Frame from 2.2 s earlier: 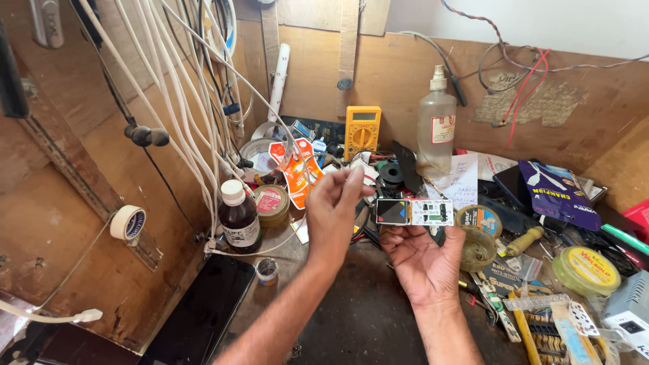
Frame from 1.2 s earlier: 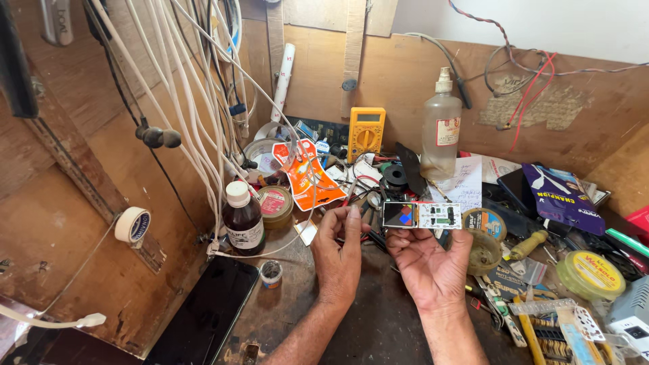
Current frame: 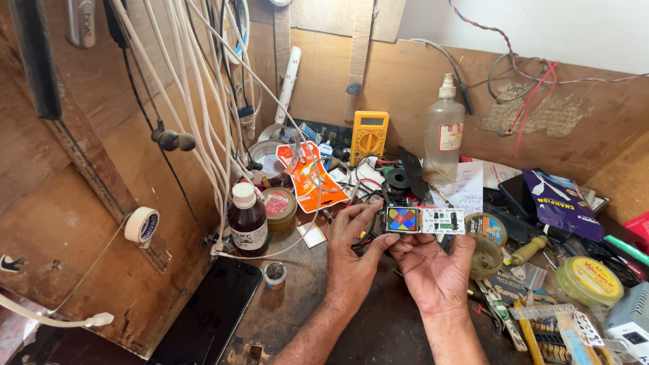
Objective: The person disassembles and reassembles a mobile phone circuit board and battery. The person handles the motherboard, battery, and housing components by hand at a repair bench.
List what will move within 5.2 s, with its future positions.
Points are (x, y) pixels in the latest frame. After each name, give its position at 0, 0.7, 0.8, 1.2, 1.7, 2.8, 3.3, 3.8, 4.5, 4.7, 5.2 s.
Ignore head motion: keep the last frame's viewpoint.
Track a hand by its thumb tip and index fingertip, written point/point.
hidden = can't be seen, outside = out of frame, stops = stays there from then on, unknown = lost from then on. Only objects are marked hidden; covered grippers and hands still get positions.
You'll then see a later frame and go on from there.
left hand: (394, 236)/(380, 203) (391, 236)/(380, 206) (391, 236)/(380, 206) (391, 237)/(380, 206) (392, 237)/(381, 207) (391, 237)/(380, 208) (391, 238)/(380, 207) (391, 238)/(379, 208) (391, 238)/(380, 208) (393, 238)/(378, 207) (420, 218)/(424, 210)

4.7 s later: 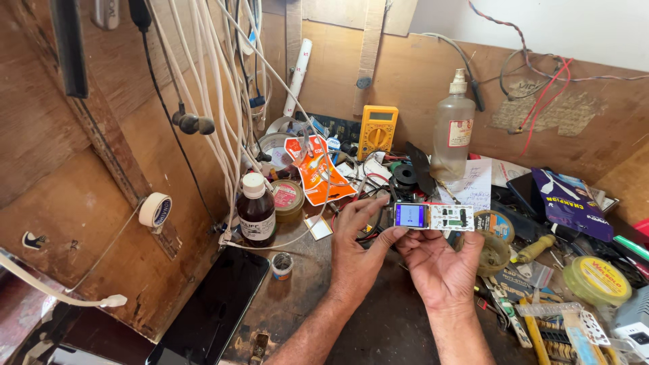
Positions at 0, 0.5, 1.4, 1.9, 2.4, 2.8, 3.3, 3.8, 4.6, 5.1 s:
left hand: (401, 231)/(387, 200) (429, 212)/(433, 205) (435, 211)/(441, 208) (440, 206)/(440, 208) (419, 168)/(422, 183) (413, 171)/(418, 185) (419, 180)/(420, 181) (431, 240)/(435, 203) (427, 237)/(428, 204) (427, 235)/(426, 204)
right hand: (473, 225)/(433, 210) (468, 224)/(431, 210) (471, 224)/(432, 211) (473, 225)/(434, 210) (481, 228)/(437, 210) (483, 230)/(435, 211) (480, 227)/(438, 207) (459, 225)/(440, 211) stops

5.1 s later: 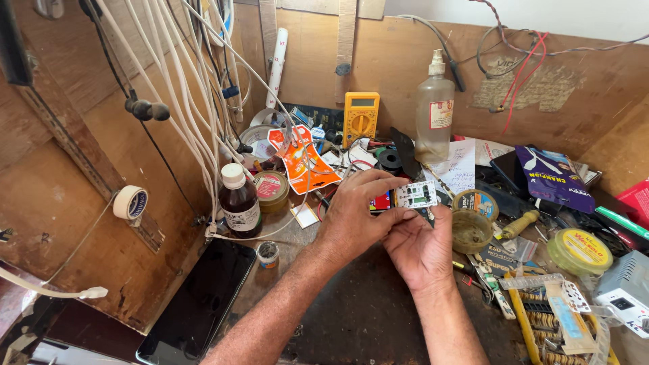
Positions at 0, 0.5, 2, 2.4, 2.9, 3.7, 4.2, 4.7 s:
phone circuit board with screen: (404, 197) (382, 189) (341, 186) (336, 186) (337, 189) (340, 191) (349, 198) (387, 225)
red phone battery: hidden (395, 213) (367, 237) stops
left hand: (406, 213)/(403, 182) (390, 204)/(380, 183) (327, 182)/(344, 179) (325, 183)/(338, 179) (325, 185)/(339, 181) (328, 187)/(341, 182) (355, 208)/(359, 190) (365, 243)/(391, 187)
right hand: (435, 201)/(407, 198) (422, 194)/(387, 196) (368, 212)/(373, 211) (343, 225)/(355, 215) (346, 230)/(356, 219) (344, 228)/(359, 212) (383, 205)/(388, 201) (406, 214)/(395, 216)

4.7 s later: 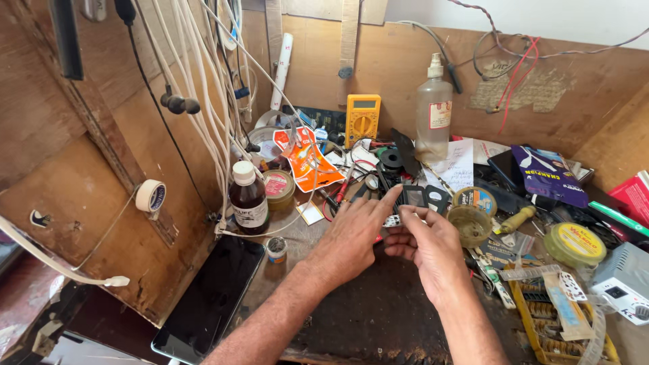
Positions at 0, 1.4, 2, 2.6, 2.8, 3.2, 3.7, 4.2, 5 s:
phone circuit board with screen: (391, 220) (376, 231) (401, 244) (409, 246) (414, 247) (418, 244) (451, 228) (457, 229) (451, 231)
black phone housing frame: (386, 182) (386, 182) (386, 182) (386, 182) (386, 182) (386, 182) (386, 182) (376, 181) (354, 137)
left hand: (371, 237)/(396, 182) (370, 232)/(374, 237) (385, 243)/(384, 224) (396, 234)/(391, 211) (400, 233)/(395, 200) (399, 237)/(393, 201) (386, 192)/(368, 185) (365, 171)/(360, 165) (364, 134)/(356, 127)
right hand: (410, 209)/(399, 211) (435, 251)/(439, 244) (404, 263)/(412, 209) (401, 261)/(409, 227) (404, 259)/(414, 227) (409, 255)/(420, 228) (439, 233)/(463, 213) (444, 232)/(466, 214) (437, 233)/(459, 216)

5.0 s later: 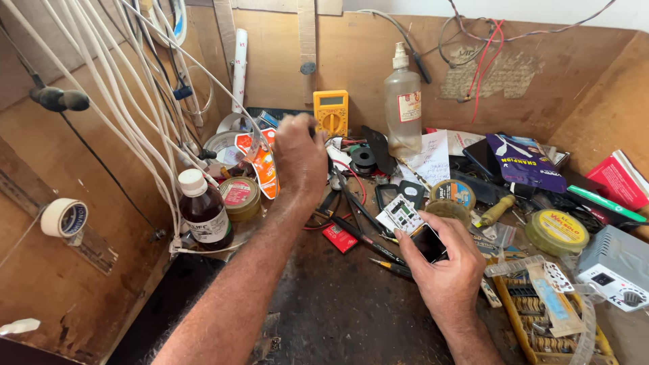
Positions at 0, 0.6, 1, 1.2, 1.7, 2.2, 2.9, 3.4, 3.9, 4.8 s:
phone circuit board with screen: (416, 229) (418, 228) (419, 223) (424, 228) (345, 239) (338, 241) (330, 234) (332, 216) (327, 220) (330, 222)
black phone housing frame: (316, 137) (324, 172) (330, 200) (336, 234) (299, 239) (297, 254) (290, 251) (310, 233) (305, 236) (307, 238)
left hand: (321, 134)/(313, 126) (343, 144)/(348, 133) (308, 199)/(313, 181) (304, 222)/(307, 207) (302, 236)/(313, 220) (300, 240)/(309, 221) (296, 237)/(304, 219) (308, 223)/(311, 205) (309, 219)/(311, 213) (311, 220)/(310, 211)
right hand: (402, 233)/(423, 213) (404, 231)/(424, 213) (407, 230)/(427, 211) (409, 231)/(426, 212) (336, 253)/(343, 223) (327, 255)/(332, 228) (320, 251)/(326, 225) (321, 234)/(325, 210) (318, 238)/(323, 212) (321, 241)/(323, 212)

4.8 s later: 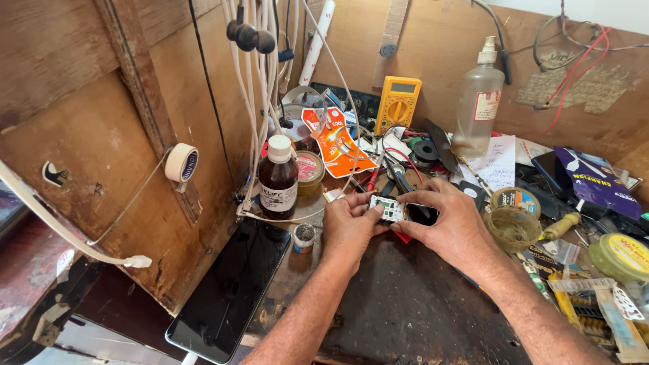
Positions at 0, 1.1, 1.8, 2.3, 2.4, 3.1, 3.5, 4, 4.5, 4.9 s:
right hand: (397, 228)/(402, 200) (417, 219)/(421, 196) (436, 232)/(437, 193) (430, 229)/(432, 195) (431, 227)/(433, 198) (436, 227)/(440, 196) (438, 222)/(437, 196) (436, 227)/(433, 205) (441, 227)/(439, 208) (443, 227)/(439, 212)

